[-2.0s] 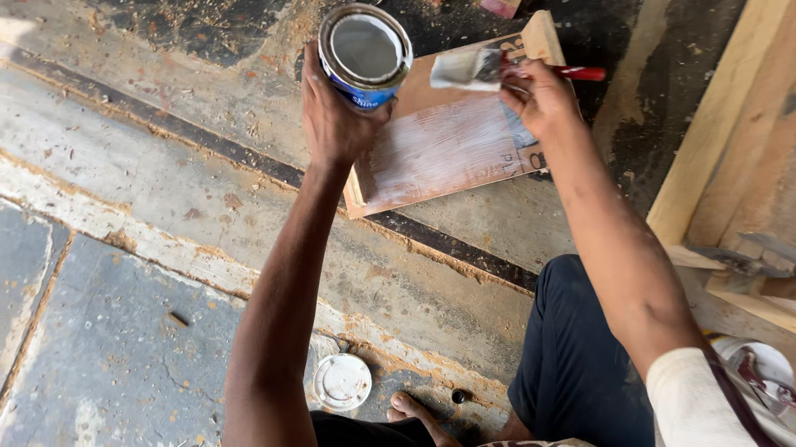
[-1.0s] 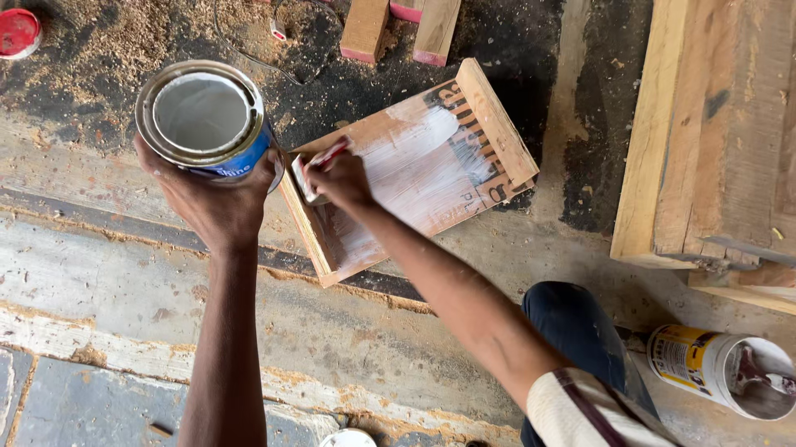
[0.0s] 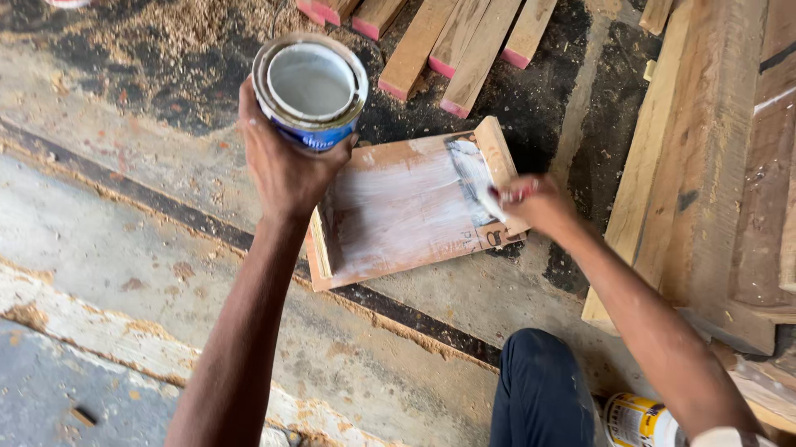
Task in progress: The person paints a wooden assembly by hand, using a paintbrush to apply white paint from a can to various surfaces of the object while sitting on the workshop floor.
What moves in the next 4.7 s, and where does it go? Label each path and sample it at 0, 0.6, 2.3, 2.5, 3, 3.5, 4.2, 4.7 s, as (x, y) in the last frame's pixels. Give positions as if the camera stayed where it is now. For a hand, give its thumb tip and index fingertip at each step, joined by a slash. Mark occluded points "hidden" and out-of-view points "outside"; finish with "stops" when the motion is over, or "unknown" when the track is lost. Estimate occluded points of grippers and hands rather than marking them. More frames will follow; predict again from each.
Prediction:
blue paint can: (310, 92) (332, 99) (339, 119) (337, 108) (326, 94) (319, 86) (330, 89) (326, 101)
red-handled paintbrush: (505, 197) (488, 239) (378, 205) (384, 182) (385, 163) (468, 131) (363, 217) (381, 230)
left hand: (348, 131)/(254, 80) (355, 127)/(255, 73) (365, 123)/(301, 91) (366, 127)/(294, 74) (361, 127)/(244, 71) (351, 133)/(249, 83) (362, 131)/(264, 68) (357, 144)/(260, 78)
right hand: (502, 200)/(507, 201) (475, 246)/(475, 235) (371, 208)/(371, 206) (388, 180)/(391, 172) (392, 159)/(396, 155) (469, 130)/(474, 129) (361, 211)/(362, 209) (387, 223)/(381, 214)

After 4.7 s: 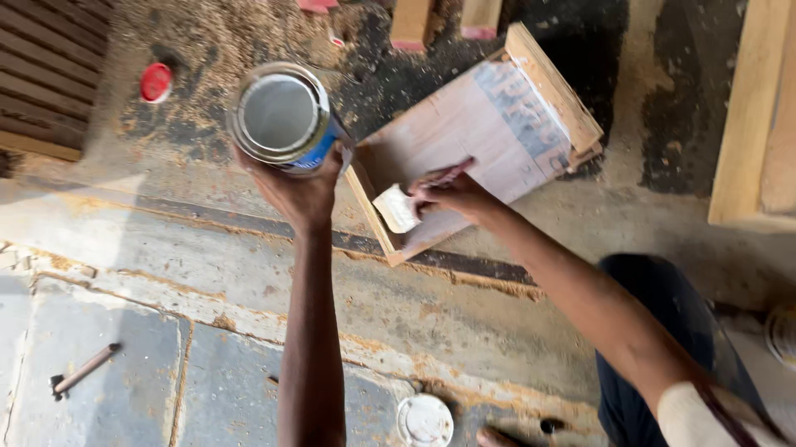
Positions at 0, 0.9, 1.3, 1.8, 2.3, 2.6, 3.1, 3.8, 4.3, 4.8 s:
blue paint can: (289, 119) (296, 128) (304, 127) (346, 136) (350, 143) (345, 138) (354, 141) (333, 139) (293, 139) (246, 141)
red-handled paintbrush: (419, 195) (425, 185) (432, 222) (423, 93) (374, 121) (384, 121) (376, 104) (418, 100) (440, 114) (402, 188)
left hand: (337, 139)/(228, 132) (341, 141)/(234, 132) (346, 145)/(242, 127) (379, 159)/(295, 130) (377, 166)/(300, 129) (376, 166)/(297, 130) (379, 170)/(307, 131) (371, 167)/(284, 137) (337, 155)/(243, 145) (302, 150)/(197, 155)
right hand: (421, 187)/(414, 180) (426, 193)/(417, 184) (433, 217)/(428, 213) (414, 95)/(413, 90) (368, 141)/(359, 118) (395, 134)/(391, 115) (363, 119)/(369, 103) (443, 85)/(443, 88) (463, 102)/(461, 104) (407, 179)/(408, 176)

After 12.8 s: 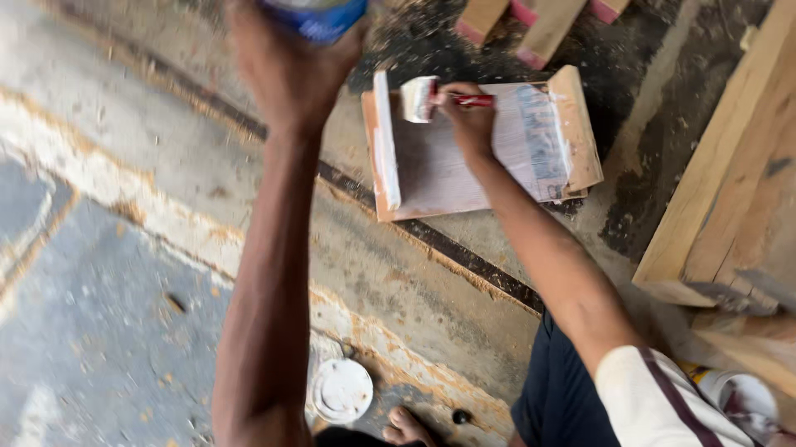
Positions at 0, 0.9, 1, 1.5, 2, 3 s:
blue paint can: (316, 15) outside outside outside outside outside
red-handled paintbrush: (440, 99) (457, 195) (449, 198) (459, 207) (454, 196) (438, 238)
left hand: (355, 36)/outside (371, 32)/outside (373, 32)/outside (373, 28)/outside (371, 21)/outside (385, 33)/outside
right hand: (442, 95)/(446, 89) (456, 192)/(457, 191) (451, 196)/(452, 192) (471, 195)/(469, 196) (465, 195)/(461, 194) (442, 235)/(440, 237)

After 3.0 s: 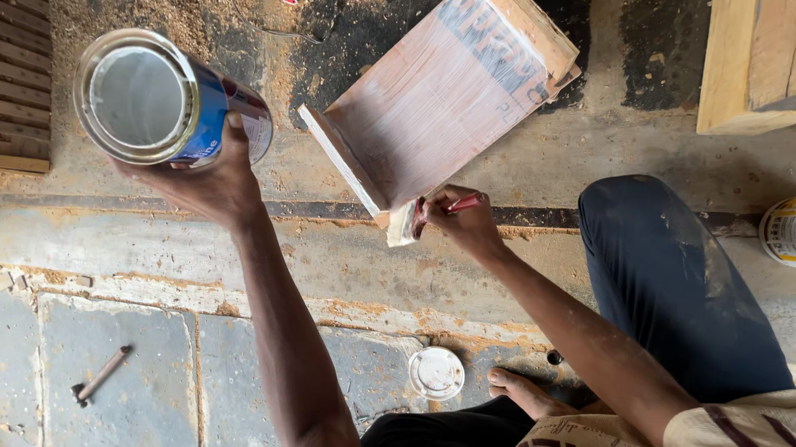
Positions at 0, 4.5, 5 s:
red-handled paintbrush: (425, 215) (380, 227) (398, 235)
right hand: (427, 211)/(427, 213) (374, 216)/(384, 219) (389, 228)/(400, 227)

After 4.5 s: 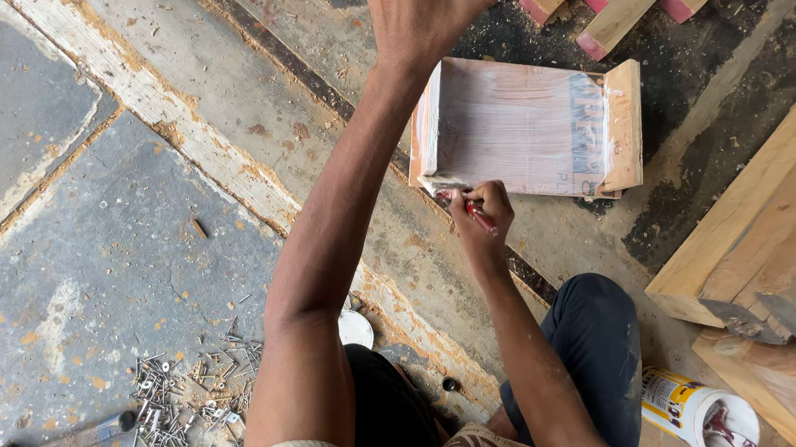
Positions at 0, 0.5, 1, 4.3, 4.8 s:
red-handled paintbrush: (455, 202) (456, 220) (467, 201) (579, 204) (715, 165)
right hand: (457, 191)/(467, 200) (452, 209)/(465, 215) (476, 195)/(486, 201) (600, 216)/(602, 210) (713, 176)/(720, 163)

